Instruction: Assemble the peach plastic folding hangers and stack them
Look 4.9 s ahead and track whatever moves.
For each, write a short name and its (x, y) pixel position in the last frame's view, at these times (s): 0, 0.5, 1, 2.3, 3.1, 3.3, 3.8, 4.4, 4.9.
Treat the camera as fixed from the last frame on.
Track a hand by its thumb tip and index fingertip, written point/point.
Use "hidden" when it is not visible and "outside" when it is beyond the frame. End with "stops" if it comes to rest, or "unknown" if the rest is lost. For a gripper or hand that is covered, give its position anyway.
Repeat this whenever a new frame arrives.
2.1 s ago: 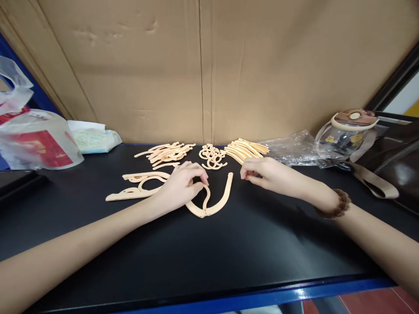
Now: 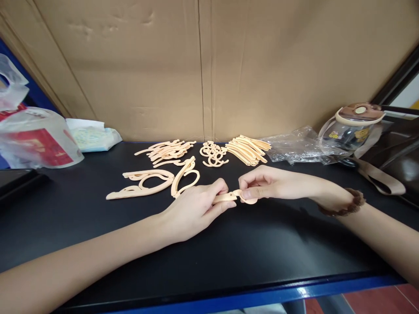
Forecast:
peach plastic folding hanger: (192, 185) (193, 186) (192, 192) (225, 212) (237, 218) (235, 204) (235, 203) (226, 197) (225, 210)
peach notched hanger end piece: (250, 198) (257, 201) (259, 215) (264, 178) (252, 183) (251, 188) (269, 193) (232, 179) hidden
left hand: (232, 202)/(219, 205) (233, 203)/(221, 205) (236, 213)/(226, 214) (230, 207)/(231, 194) (224, 208)/(234, 199) (223, 198)/(227, 189) (220, 207)/(226, 188) (221, 219)/(221, 191) (223, 230)/(230, 185)
right hand: (242, 198)/(250, 205) (242, 197)/(258, 206) (242, 210)/(253, 220) (260, 184)/(260, 190) (251, 182)/(248, 183) (249, 197)/(243, 185) (258, 211)/(243, 201) (243, 179)/(241, 179) (237, 191)/(228, 188)

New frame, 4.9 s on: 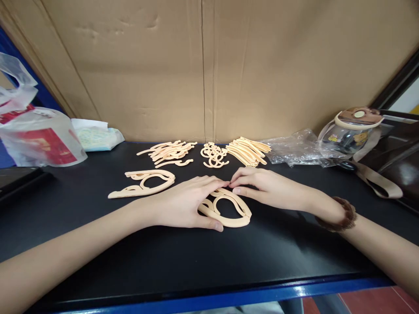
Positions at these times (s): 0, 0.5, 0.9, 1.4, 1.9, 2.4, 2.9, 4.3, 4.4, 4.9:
peach plastic folding hanger: (226, 209) (205, 196) (148, 180) (150, 179) (150, 179) (151, 180) (151, 180) (143, 178) stops
peach notched hanger end piece: hidden hidden hidden hidden hidden hidden (155, 149) (155, 149) (155, 149) (150, 132)
left hand: (223, 228)/(231, 186) (200, 216)/(202, 185) (151, 183)/(155, 164) (151, 189)/(158, 168) (155, 186)/(162, 169) (156, 187)/(163, 170) (156, 186)/(162, 169) (148, 151)/(150, 141) (149, 151)/(152, 144) (142, 141)/(145, 144)
right hand: (237, 191)/(229, 189) (246, 179)/(241, 176) stops

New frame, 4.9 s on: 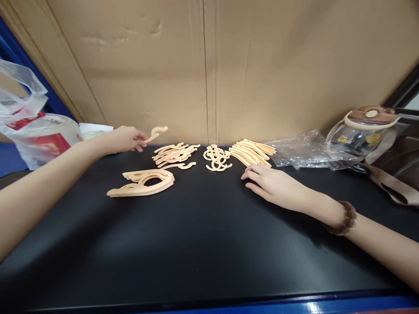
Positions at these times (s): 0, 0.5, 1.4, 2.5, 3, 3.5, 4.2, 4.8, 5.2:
peach notched hanger end piece: (153, 135) (158, 138) (166, 143) (180, 140) (178, 133) (179, 131) (208, 158) (211, 171) (220, 185)
peach notched hanger end piece: hidden hidden hidden hidden hidden (172, 149) (225, 174) (216, 190) (218, 193)
right hand: (248, 185)/(243, 183) (249, 185)/(243, 182) (249, 185)/(244, 183) (249, 184)/(244, 183) (249, 184)/(244, 182) (249, 184)/(244, 182) (240, 157)/(235, 163) (234, 188)/(232, 191) (232, 191)/(240, 191)

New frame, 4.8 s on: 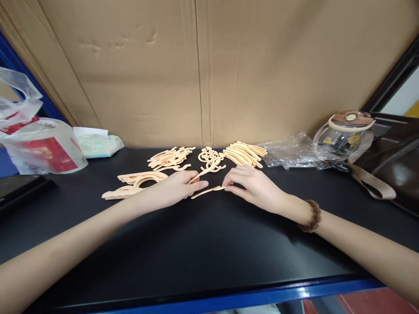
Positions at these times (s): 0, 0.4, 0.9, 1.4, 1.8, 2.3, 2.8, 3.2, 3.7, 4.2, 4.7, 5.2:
peach notched hanger end piece: (204, 172) (213, 184) (211, 187) (214, 189) (216, 191) (228, 199) (228, 198) (227, 198) (221, 208) (224, 209) stops
peach notched hanger end piece: (209, 190) (211, 193) (214, 193) (215, 193) (217, 196) (227, 204) (227, 204) (226, 204) (219, 218) (219, 218) (226, 214) (226, 214)
peach plastic hanger hook: hidden hidden hidden hidden (216, 167) (216, 167) (213, 166) (216, 162) (230, 179) (223, 202) (227, 197) (226, 197)
left hand: (208, 182)/(189, 189) (209, 186)/(194, 196) (209, 187)/(205, 187) (210, 192)/(207, 191) (204, 191)/(210, 194) (209, 196)/(221, 196) (212, 199)/(221, 196) (211, 197)/(222, 197) (208, 205)/(230, 185) (211, 205)/(230, 194) (216, 202)/(222, 203) (216, 202)/(222, 203)
right hand: (226, 187)/(225, 190) (224, 190)/(232, 190) (226, 189)/(225, 189) (228, 189)/(222, 187) (230, 179)/(224, 176) (220, 175)/(218, 171) (216, 169)/(215, 173) (219, 163)/(219, 166) (232, 193)/(234, 195) (231, 197)/(228, 203) (237, 173)/(231, 169) (239, 169)/(241, 170)

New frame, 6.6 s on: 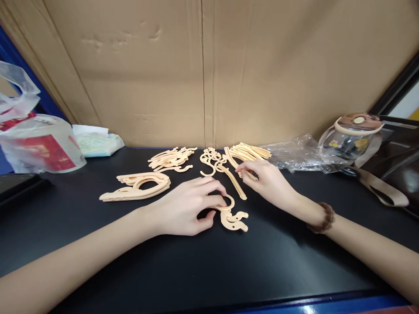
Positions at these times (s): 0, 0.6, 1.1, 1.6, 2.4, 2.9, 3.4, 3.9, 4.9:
peach notched hanger end piece: (228, 223) (226, 225) (229, 229) (226, 234) stops
peach plastic hanger hook: (228, 204) (226, 209) (220, 217) (221, 224) stops
peach curved hanger arm: (235, 183) (228, 193) (229, 208) (220, 203) (220, 203) (220, 203) (220, 203) (220, 198) (219, 189)
peach curved hanger arm: (234, 163) (236, 168) (230, 200) (225, 197) (221, 192) (220, 185) (220, 196) (220, 193) (219, 185)
left hand: (212, 212)/(224, 214) (206, 205)/(228, 179) (211, 217)/(230, 200) (208, 183)/(210, 174) (207, 190)/(213, 192) (208, 182)/(212, 186) (210, 195)/(209, 194) (210, 195)/(209, 195) (207, 191)/(209, 188)
right hand: (244, 173)/(238, 174) (229, 199)/(231, 196) (239, 179)/(238, 171) (235, 183)/(232, 178) (240, 191)/(233, 189) (239, 189)/(230, 189) (238, 200)/(234, 201) (238, 205)/(236, 201) (235, 193)/(238, 192)

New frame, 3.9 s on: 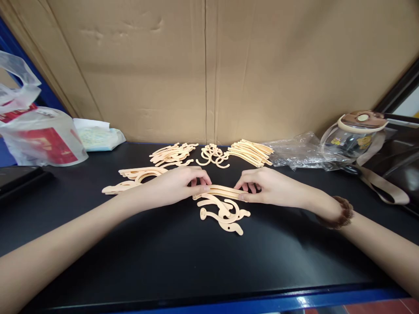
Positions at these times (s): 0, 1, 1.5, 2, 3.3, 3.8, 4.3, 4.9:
peach notched hanger end piece: (224, 209) (224, 209) (224, 209) (224, 209) (229, 215) (229, 214) (222, 220) (215, 216)
peach notched hanger end piece: (225, 225) (225, 225) (225, 225) (225, 225) (231, 226) (228, 218) (221, 226) (215, 222)
peach plastic hanger hook: (222, 217) (222, 217) (222, 217) (222, 217) (229, 199) (249, 164) (252, 167) (249, 163)
peach curved hanger arm: (221, 193) (221, 184) (221, 183) (225, 184) (231, 187) (231, 187) (231, 187) (233, 193)
peach curved hanger arm: (221, 188) (221, 180) (221, 178) (225, 180) (226, 181) (226, 181) (226, 181) (231, 182)
left hand: (211, 190)/(210, 190) (208, 185)/(210, 183) (210, 184)/(210, 180) (217, 203)/(220, 200) (219, 215)/(224, 208) (235, 223)/(230, 221) (235, 211)/(233, 210) (222, 198)/(228, 197)
right hand: (239, 200)/(237, 196) (237, 188)/(239, 187) (238, 187)/(241, 186) (239, 190)/(240, 185) (241, 185)/(236, 188) (252, 156)/(250, 153) (254, 159)/(244, 153) (249, 173)/(239, 151)

